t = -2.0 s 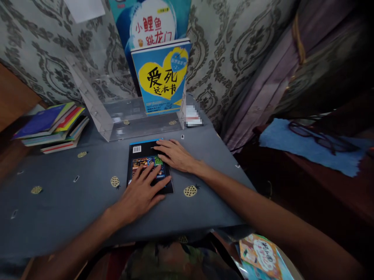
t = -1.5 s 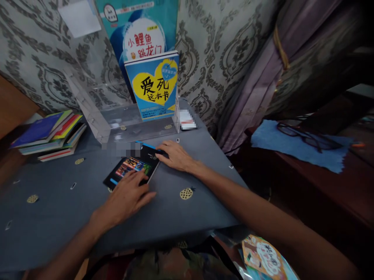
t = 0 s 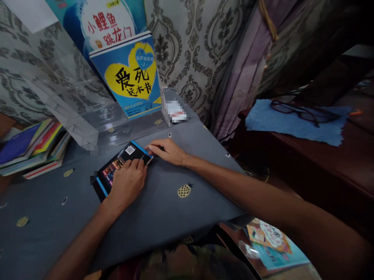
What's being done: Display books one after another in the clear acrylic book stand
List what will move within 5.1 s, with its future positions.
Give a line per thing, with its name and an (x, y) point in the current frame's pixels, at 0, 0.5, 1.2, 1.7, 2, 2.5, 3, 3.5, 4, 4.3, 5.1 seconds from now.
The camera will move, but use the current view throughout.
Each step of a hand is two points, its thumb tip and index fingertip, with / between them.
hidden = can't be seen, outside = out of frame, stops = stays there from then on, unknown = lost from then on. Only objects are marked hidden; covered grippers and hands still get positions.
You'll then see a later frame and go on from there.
blue Earth-cover book with black back: (123, 171) (122, 170) (122, 171) (120, 171) (120, 171) (121, 172) (121, 176) (129, 178) (133, 168) (133, 164) (132, 163)
left hand: (145, 166)/(142, 167) (147, 164)/(141, 165) (147, 165)/(142, 167) (145, 163)/(142, 167) (144, 163)/(141, 168) (147, 165)/(142, 169) (130, 162)/(126, 162) (123, 162)/(117, 162) (128, 166)/(123, 163) (143, 174)/(137, 160) (147, 186)/(145, 174)
right hand: (148, 146)/(148, 155) (148, 145)/(146, 149) (148, 148)/(146, 153) (148, 148)/(146, 153) (148, 148)/(145, 153) (148, 152)/(152, 160) (146, 164)/(152, 166) (143, 165)/(141, 155) (141, 151)/(136, 145) (140, 149)/(138, 144) (142, 153)/(139, 144)

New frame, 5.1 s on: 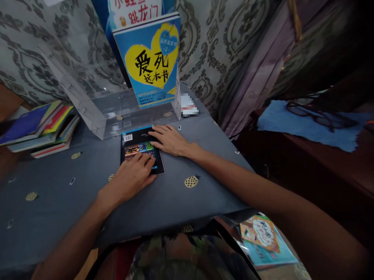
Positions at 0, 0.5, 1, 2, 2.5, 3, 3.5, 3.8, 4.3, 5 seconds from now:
blue Earth-cover book with black back: (141, 151) (141, 153) (140, 153) (139, 154) (138, 152) (139, 153) (142, 154) (146, 166) (152, 179) (143, 179)
left hand: (155, 174)/(153, 162) (155, 173)/(152, 168) (154, 171)/(152, 168) (153, 172)/(152, 170) (141, 168)/(147, 158) (129, 161)/(132, 149) (130, 162)/(133, 151) (135, 176)/(137, 161) (145, 238)/(144, 192) (113, 210)/(125, 187)
right hand: (151, 143)/(147, 134) (162, 156)/(153, 156) (161, 156)/(154, 157) (165, 174)/(160, 174) (168, 178)/(158, 174) (154, 160)/(149, 151) (149, 141)/(146, 132) (155, 151)/(150, 141) (160, 163)/(153, 150) (160, 155)/(155, 159)

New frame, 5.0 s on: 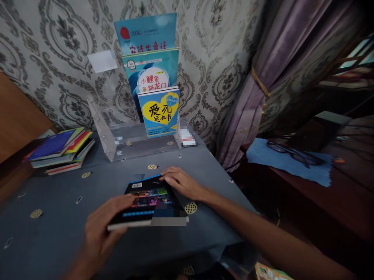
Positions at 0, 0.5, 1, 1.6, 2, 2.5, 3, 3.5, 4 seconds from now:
blue Earth-cover book with black back: (148, 198) (141, 161) (144, 161) (140, 185) (143, 186) (145, 185) stops
left hand: (123, 222)/(134, 202) (123, 158)/(126, 170) (122, 156)/(126, 170) (138, 161)/(136, 168) (147, 171)/(148, 166) (151, 175)/(151, 166) (151, 175)/(151, 166) (152, 175)/(152, 171) (165, 186)/(161, 184)
right hand: (164, 178)/(158, 182) (162, 175)/(161, 180) (160, 174)/(161, 180) (162, 172)/(161, 171) (168, 175)/(166, 171) (155, 164)/(150, 159) (166, 171)/(157, 168) (175, 178)/(167, 179) (176, 175)/(169, 171)

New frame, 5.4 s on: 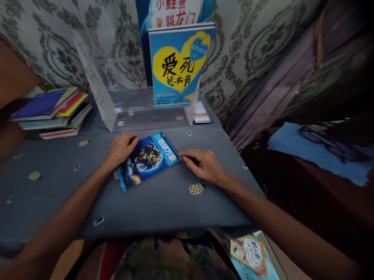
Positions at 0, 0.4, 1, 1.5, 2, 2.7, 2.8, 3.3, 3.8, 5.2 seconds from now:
blue Earth-cover book with black back: (147, 159) (146, 169) (143, 168) (146, 154) (148, 144) (146, 147) (146, 147) (145, 149) (153, 125) (172, 78)
left hand: (138, 138)/(139, 141) (144, 141)/(139, 147) (144, 137)/(140, 142) (129, 123)/(132, 129) (120, 121)/(133, 126) (120, 120)/(134, 129) (119, 120)/(133, 129) (117, 123)/(127, 134) (120, 107)/(130, 125) (142, 59)/(152, 71)
right hand: (184, 157)/(176, 156) (182, 158)/(175, 157) (174, 157)/(171, 155) (165, 140)/(167, 145) (164, 127)/(161, 134) (161, 138)/(159, 139) (161, 140)/(159, 142) (161, 141)/(159, 146) (175, 123)/(170, 129) (197, 82)/(189, 77)

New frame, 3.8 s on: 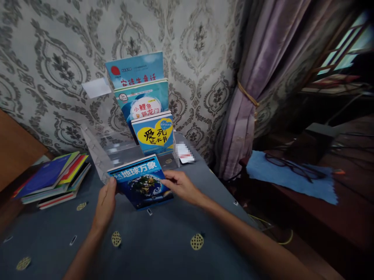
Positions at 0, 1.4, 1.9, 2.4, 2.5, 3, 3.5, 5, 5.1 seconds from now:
blue Earth-cover book with black back: (143, 184) (151, 147) (156, 142) (157, 147) (158, 147) (156, 146) (158, 152) stops
left hand: (115, 177)/(124, 186) (129, 146)/(137, 144) (135, 145)/(141, 138) (140, 147)/(146, 152) (141, 148)/(146, 153) (139, 148)/(143, 152) (145, 154)/(144, 156) (145, 156)/(142, 159) (145, 156)/(142, 159)
right hand: (159, 182)/(157, 184) (169, 148)/(164, 143) (170, 141)/(165, 139) (171, 145)/(169, 144) (172, 146)/(170, 144) (173, 147)/(170, 145) stops

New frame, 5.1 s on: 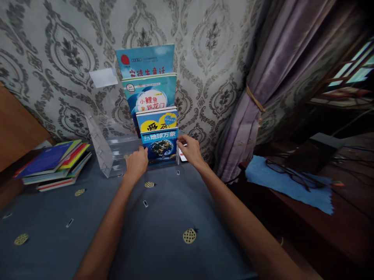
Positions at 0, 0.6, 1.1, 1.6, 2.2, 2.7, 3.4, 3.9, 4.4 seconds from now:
left hand: (147, 149)/(143, 152) (145, 148)/(141, 151) (143, 145)/(142, 151) (144, 145)/(143, 153) (146, 146)/(143, 153) (145, 144)/(141, 152) (141, 142)/(138, 149) (129, 148)/(129, 152) (62, 165)/(51, 161)
right hand: (178, 142)/(175, 140) (177, 141)/(176, 139) (176, 141)/(173, 140) (177, 140)/(174, 141) (177, 140)/(175, 140) (177, 139)/(175, 139) (181, 135)/(179, 134) (132, 188)/(142, 196) (128, 211)/(137, 214)

